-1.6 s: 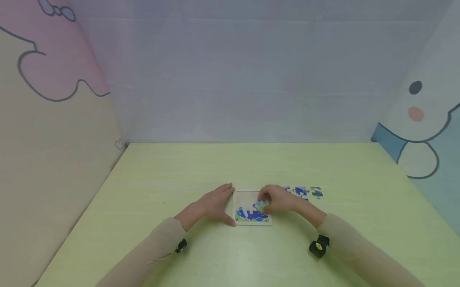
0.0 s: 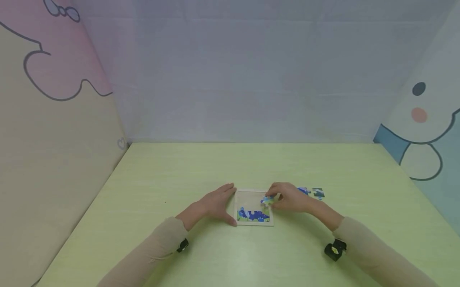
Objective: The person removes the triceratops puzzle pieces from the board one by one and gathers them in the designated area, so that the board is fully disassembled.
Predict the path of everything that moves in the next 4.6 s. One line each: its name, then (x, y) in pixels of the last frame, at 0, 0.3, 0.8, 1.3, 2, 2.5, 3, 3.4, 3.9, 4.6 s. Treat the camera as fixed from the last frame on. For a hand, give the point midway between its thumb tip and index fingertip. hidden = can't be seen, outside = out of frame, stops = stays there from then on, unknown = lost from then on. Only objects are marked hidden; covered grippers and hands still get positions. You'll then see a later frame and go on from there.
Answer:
light blue and green puzzle piece: (269, 201) (280, 200) (304, 203) (321, 202) stops
right hand: (267, 203) (278, 201) (303, 202) (319, 205) (321, 208) (316, 203) (287, 199) (257, 205) (241, 213) (242, 215)

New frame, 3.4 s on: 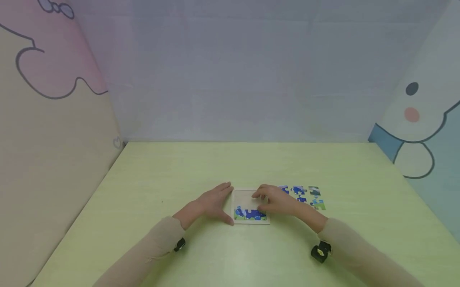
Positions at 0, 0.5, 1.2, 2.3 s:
right hand: (253, 203) (238, 212) (239, 214) (242, 208)

